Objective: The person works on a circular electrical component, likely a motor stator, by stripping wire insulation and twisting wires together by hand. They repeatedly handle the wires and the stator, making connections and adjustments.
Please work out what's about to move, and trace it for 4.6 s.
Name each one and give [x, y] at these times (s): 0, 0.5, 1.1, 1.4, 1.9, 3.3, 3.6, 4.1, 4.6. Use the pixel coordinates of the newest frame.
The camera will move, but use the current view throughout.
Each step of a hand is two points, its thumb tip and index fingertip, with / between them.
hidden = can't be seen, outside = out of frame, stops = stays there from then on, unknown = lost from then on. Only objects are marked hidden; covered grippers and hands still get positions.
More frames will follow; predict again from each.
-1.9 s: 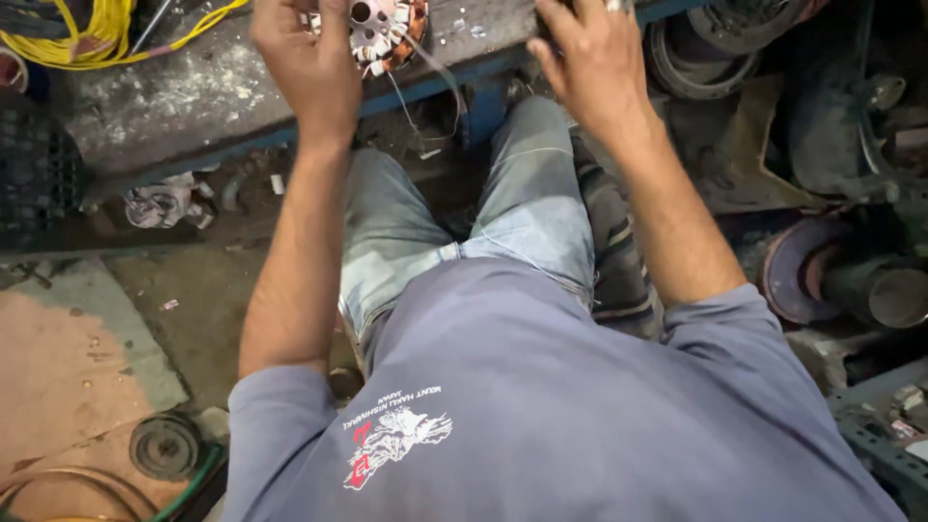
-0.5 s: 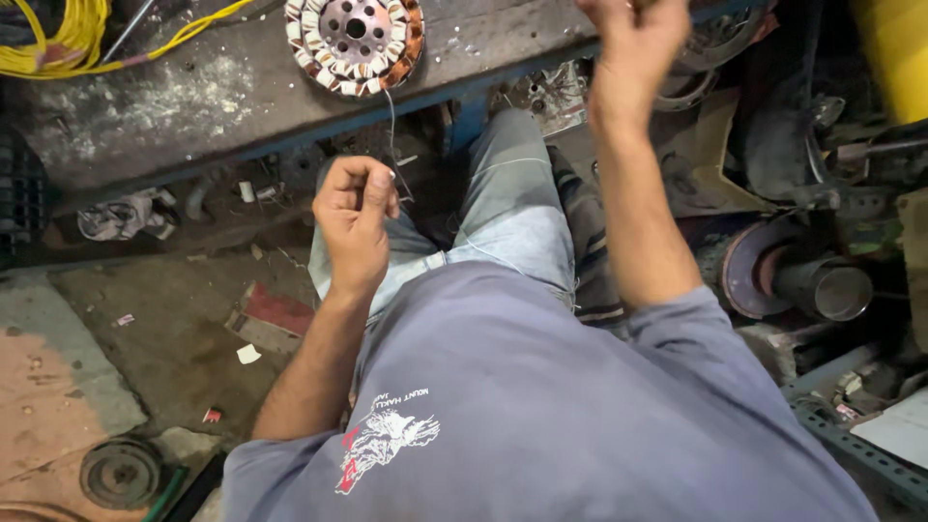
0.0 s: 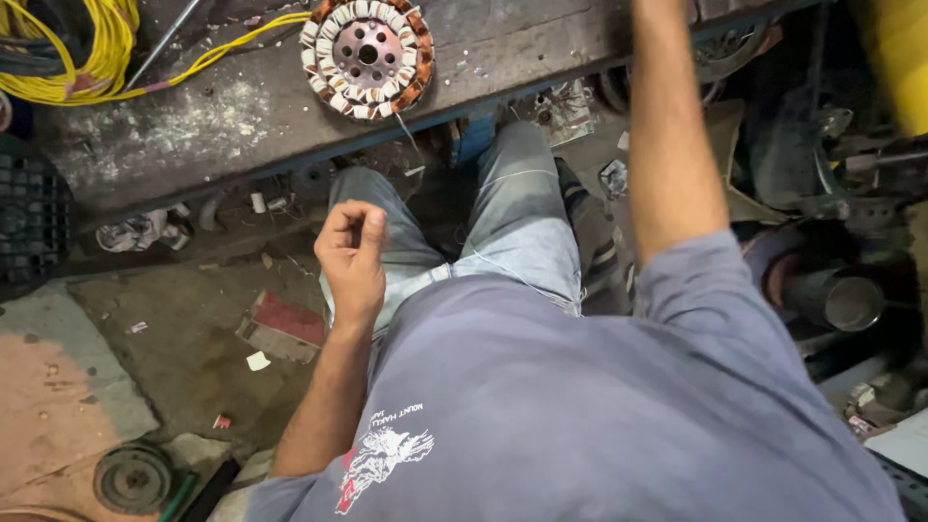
thin white wire: [410, 142] [410, 142] [464, 201] [472, 172] [457, 164] [458, 148] [460, 151] [455, 151] [463, 148]
left hand: [379, 209]/[380, 215] [383, 193]/[373, 195] [439, 160]/[430, 155] [463, 180]/[461, 172] [456, 175]/[455, 172] [459, 183]/[449, 172] [458, 186]/[451, 180] [455, 182]/[448, 173] [452, 162]/[448, 163]

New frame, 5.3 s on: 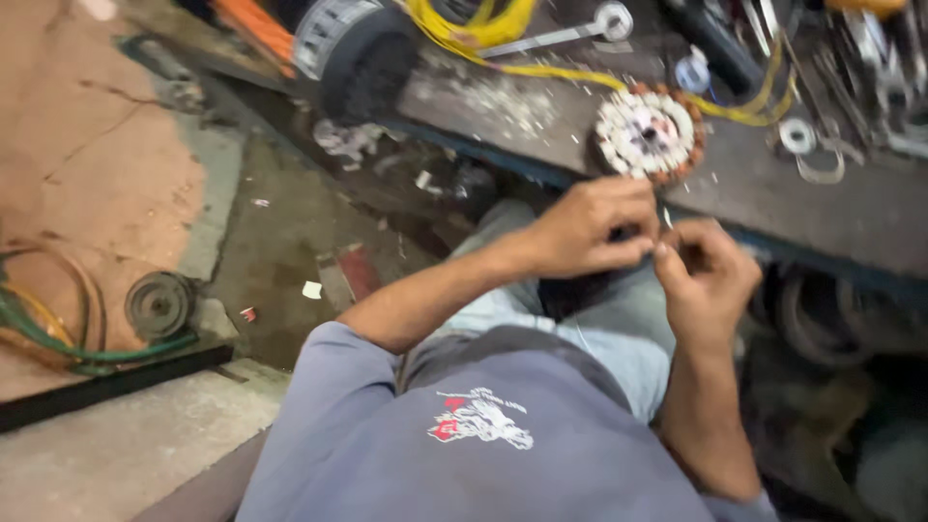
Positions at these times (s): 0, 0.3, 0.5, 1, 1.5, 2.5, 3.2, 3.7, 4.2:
thin white wire: [664, 226] [664, 221] [669, 222] [658, 220] [634, 249] [650, 243] [653, 233] [666, 240] [666, 242]
left hand: [650, 248]/[646, 236] [644, 238]/[638, 225] [647, 244]/[650, 231] [632, 225]/[631, 222] [654, 206]/[653, 200] [635, 236]/[650, 223] [634, 237]/[650, 219] [653, 248]/[675, 229] [661, 247]/[669, 227]
right hand: [660, 244]/[669, 242] [660, 239]/[663, 239] [661, 238]/[666, 233] [658, 237]/[658, 228] [663, 248]/[663, 240] [641, 256]/[661, 249] [658, 242]/[668, 237] [664, 245]/[666, 242] [670, 246]/[675, 243]

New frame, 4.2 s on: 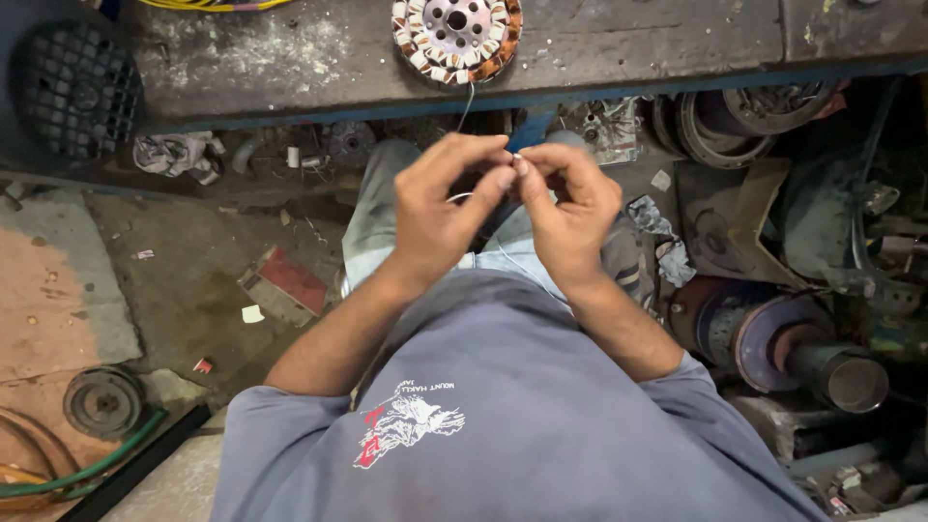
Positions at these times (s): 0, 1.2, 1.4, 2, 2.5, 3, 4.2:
thin white wire: [512, 161] [511, 172] [499, 194] [491, 192] [462, 182] [466, 186] [495, 200]
left hand: [507, 170]/[504, 145] [509, 153]/[496, 149] [501, 169]/[490, 168] [490, 237]/[476, 220] [504, 224]/[504, 189] [493, 207]/[489, 169] [469, 206]/[457, 211]
right hand: [521, 161]/[524, 156] [529, 163]/[510, 168] [511, 180]/[501, 187] [501, 185]/[501, 192] [485, 191]/[487, 189] [491, 189]/[490, 194] [516, 184]/[523, 192]

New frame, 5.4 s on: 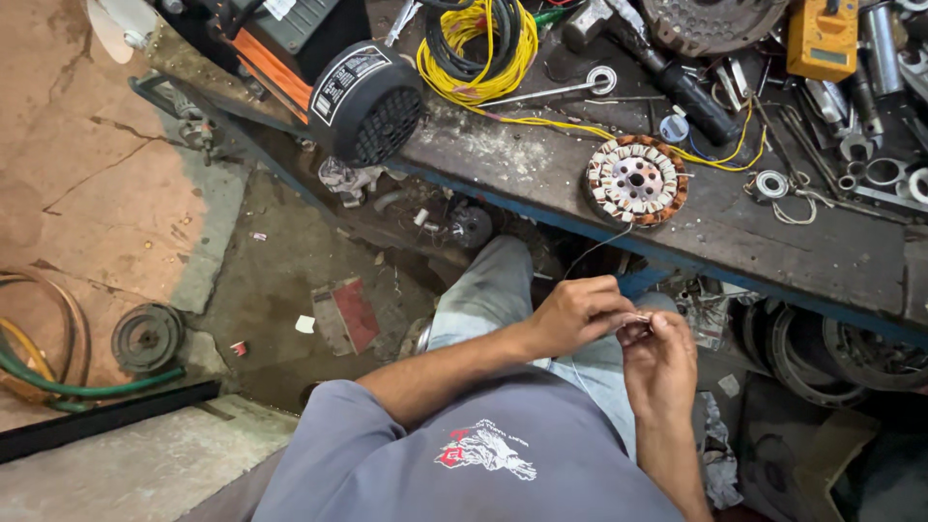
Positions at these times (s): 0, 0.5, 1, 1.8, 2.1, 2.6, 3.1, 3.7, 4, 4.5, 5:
thin white wire: [638, 319] [648, 316] [621, 287] [625, 286] [599, 296] [598, 324] [603, 322] [595, 316] [621, 279] [555, 205] [633, 290]
left hand: [630, 319]/[632, 311] [636, 312]/[634, 311] [624, 279]/[626, 285] [608, 282]/[611, 277] [596, 298]/[590, 257] [605, 324]/[600, 315] [606, 320]/[598, 317] [596, 270]/[600, 280] [617, 289]/[612, 280] [534, 199]/[529, 198] [629, 290]/[644, 283]
right hand: [660, 319]/[655, 319] [677, 305]/[670, 310] [677, 285]/[669, 286] [668, 281]/[669, 282] [616, 295]/[618, 292] [605, 325]/[606, 322] [603, 331]/[610, 327] [615, 330]/[619, 325] [638, 327]/[645, 329] [719, 319]/[728, 326] [638, 305]/[647, 287]

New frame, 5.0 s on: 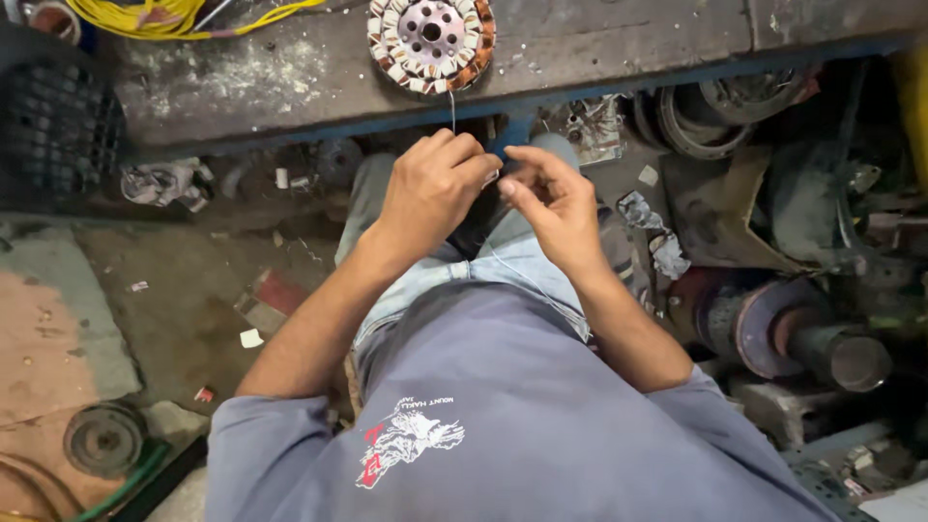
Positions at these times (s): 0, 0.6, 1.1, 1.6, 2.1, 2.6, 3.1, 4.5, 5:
thin white wire: [489, 177] [495, 174] [417, 166] [480, 208] [489, 198] [441, 159] [488, 196] [451, 85] [444, 77]
left hand: [486, 179]/[494, 164] [487, 299]/[508, 252] [454, 325]/[453, 309] [475, 213]/[474, 194] [476, 192]/[491, 191] [427, 187]/[423, 168] [469, 196]/[469, 186] [439, 89]/[433, 66] [434, 90]/[432, 60]
right hand: [507, 185]/[507, 162] [499, 179]/[496, 176] [498, 227]/[492, 219] [497, 203]/[495, 196] [507, 208]/[508, 202] [547, 177]/[548, 173] [502, 197]/[500, 186] [461, 110]/[469, 73] [459, 99]/[450, 80]

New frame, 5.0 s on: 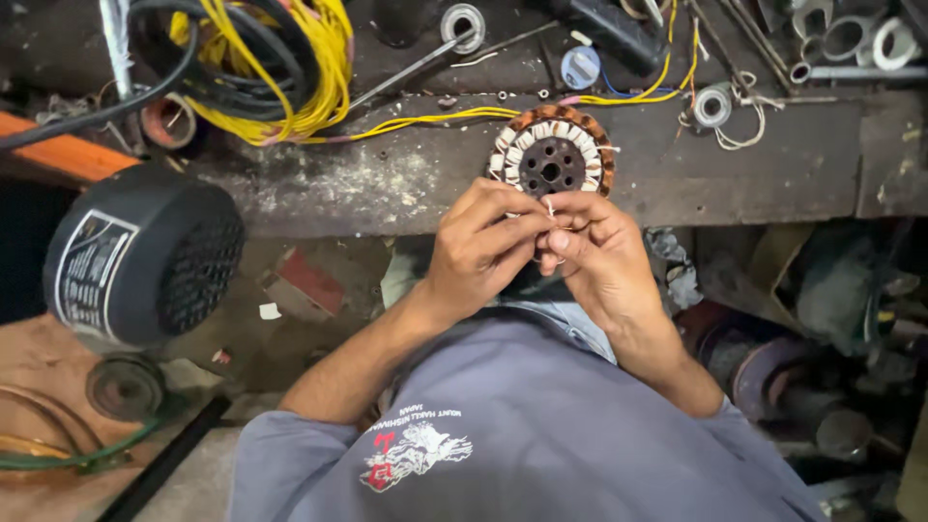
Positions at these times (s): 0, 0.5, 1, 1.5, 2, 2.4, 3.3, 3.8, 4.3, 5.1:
thin white wire: [551, 215] [567, 280] [555, 340] [555, 299] [551, 313] [547, 313] [560, 298] [544, 307] [578, 303] [562, 265]
left hand: [538, 233]/[549, 217] [551, 311]/[562, 301] [541, 344]/[536, 338] [560, 313]/[565, 288] [545, 326]/[543, 305] [544, 310]/[550, 302] [548, 334]/[544, 317] [542, 338]/[533, 325] [557, 334]/[547, 312] [532, 263]/[543, 265]
right hand: [559, 233]/[552, 204] [583, 270]/[589, 260] [584, 300]/[592, 295] [558, 299]/[562, 293] [548, 322]/[556, 324] [546, 334]/[552, 333] [564, 287]/[566, 281] [563, 291]/[565, 287] [604, 290]/[613, 292] [586, 267]/[590, 262]

